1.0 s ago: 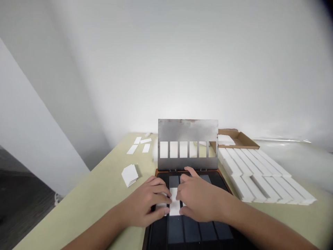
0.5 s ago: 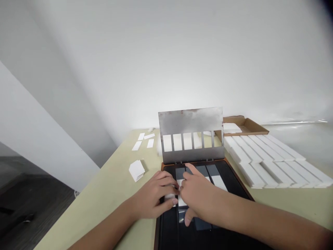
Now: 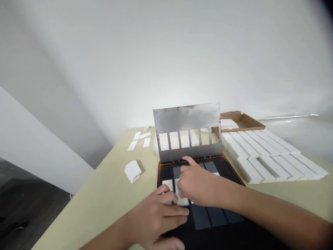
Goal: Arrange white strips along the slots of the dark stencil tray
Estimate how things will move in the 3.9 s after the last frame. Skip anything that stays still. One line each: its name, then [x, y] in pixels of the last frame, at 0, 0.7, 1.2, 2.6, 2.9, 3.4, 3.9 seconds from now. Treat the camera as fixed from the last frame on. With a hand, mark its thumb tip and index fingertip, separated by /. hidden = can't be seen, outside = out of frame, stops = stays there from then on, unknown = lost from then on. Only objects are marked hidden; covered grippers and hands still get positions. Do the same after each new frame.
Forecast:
left hand: outside/[191, 223] [177, 217]/[183, 211] [176, 215]/[184, 207] [177, 206]/[183, 197] [175, 209]/[182, 204] [179, 220]/[185, 208] [178, 219]/[184, 208]
right hand: [184, 195]/[189, 197] [181, 210]/[180, 188] [183, 198]/[181, 189] [184, 201]/[180, 188] [181, 195]/[180, 187] [178, 186]/[181, 176] [183, 189]/[176, 181]

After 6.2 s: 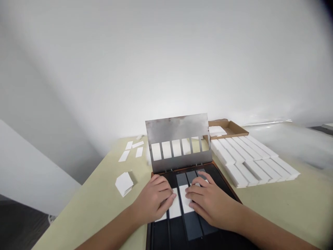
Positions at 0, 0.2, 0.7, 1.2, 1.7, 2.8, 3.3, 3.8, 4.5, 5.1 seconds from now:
left hand: [174, 193]/[175, 199] [175, 195]/[179, 198] [181, 203]/[188, 205] [189, 237]/[194, 221] [186, 221]/[189, 210] [186, 220]/[196, 213] [183, 209]/[190, 200] [184, 217]/[185, 215] [185, 220]/[191, 213] [183, 211]/[186, 201]
right hand: [192, 204]/[187, 202] [192, 206]/[187, 202] [195, 242]/[185, 199] [191, 202]/[183, 193] [188, 217]/[183, 192] [196, 195]/[185, 194] [190, 212]/[184, 196] [189, 202]/[184, 196] [189, 199]/[185, 197] [188, 207]/[183, 198]

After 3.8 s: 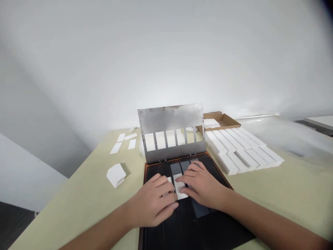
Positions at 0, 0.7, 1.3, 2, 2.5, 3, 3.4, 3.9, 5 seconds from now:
left hand: [176, 204]/[177, 202] [177, 207]/[184, 200] [176, 199]/[179, 189] [180, 213]/[189, 200] [178, 203]/[185, 192] [178, 215]/[190, 204] [178, 206]/[186, 193] [177, 212]/[187, 203] [178, 207]/[183, 193]
right hand: [181, 190]/[177, 185] [182, 188]/[178, 185] [181, 195]/[176, 187] [180, 181]/[177, 185] [180, 199]/[178, 186] [178, 187]/[176, 185] [180, 186]/[176, 185] [178, 188]/[175, 184] [180, 179]/[176, 179]

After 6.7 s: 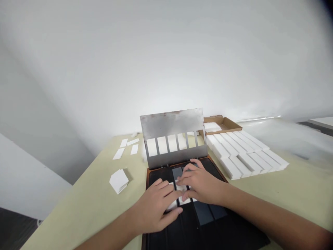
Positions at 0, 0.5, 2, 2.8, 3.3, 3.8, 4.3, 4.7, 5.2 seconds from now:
left hand: [179, 210]/[182, 201] [181, 214]/[188, 198] [183, 219]/[189, 208] [180, 212]/[184, 198] [180, 211]/[184, 200] [179, 208]/[184, 197] [182, 212]/[189, 204] [187, 193]/[189, 198] [195, 222]/[199, 211]
right hand: [180, 199]/[178, 190] [180, 185]/[180, 190] [178, 188]/[181, 190] [183, 183]/[178, 181] [185, 187]/[186, 194] [184, 191]/[187, 197] [197, 196]/[189, 180] [200, 193]/[193, 171] [200, 198]/[194, 177]

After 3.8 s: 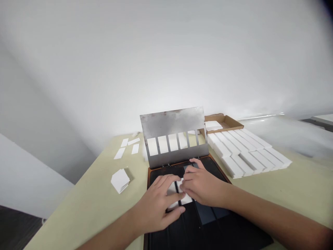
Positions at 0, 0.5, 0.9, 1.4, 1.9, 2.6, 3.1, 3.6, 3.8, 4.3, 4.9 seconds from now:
left hand: [181, 207]/[186, 196] [184, 211]/[190, 203] [189, 192]/[190, 197] [196, 220]/[201, 210] [198, 222]/[200, 209] [198, 223]/[201, 211] [198, 223]/[201, 210] [198, 224]/[200, 211] [198, 224]/[201, 211] [198, 223]/[200, 210] [196, 213]/[200, 199]
right hand: [185, 190]/[188, 196] [199, 195]/[191, 179] [201, 192]/[195, 170] [202, 197]/[195, 176] [203, 198]/[195, 175] [202, 197]/[193, 178] [202, 197]/[194, 180] [202, 197]/[193, 181] [202, 197]/[194, 181] [202, 197]/[193, 181] [206, 221]/[193, 180]

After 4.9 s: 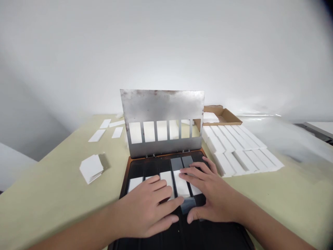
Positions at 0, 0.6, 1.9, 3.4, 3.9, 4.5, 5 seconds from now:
left hand: [176, 217]/[183, 201] [179, 229]/[188, 213] [176, 228]/[180, 215] [176, 228]/[181, 213] [175, 208]/[181, 196] [180, 224]/[191, 207] [177, 210]/[182, 191]
right hand: [187, 227]/[178, 177] [186, 186]/[178, 178] [185, 199]/[179, 177] [184, 197]/[179, 179] [182, 207]/[178, 169] [184, 186]/[178, 172] [184, 192]/[178, 173]

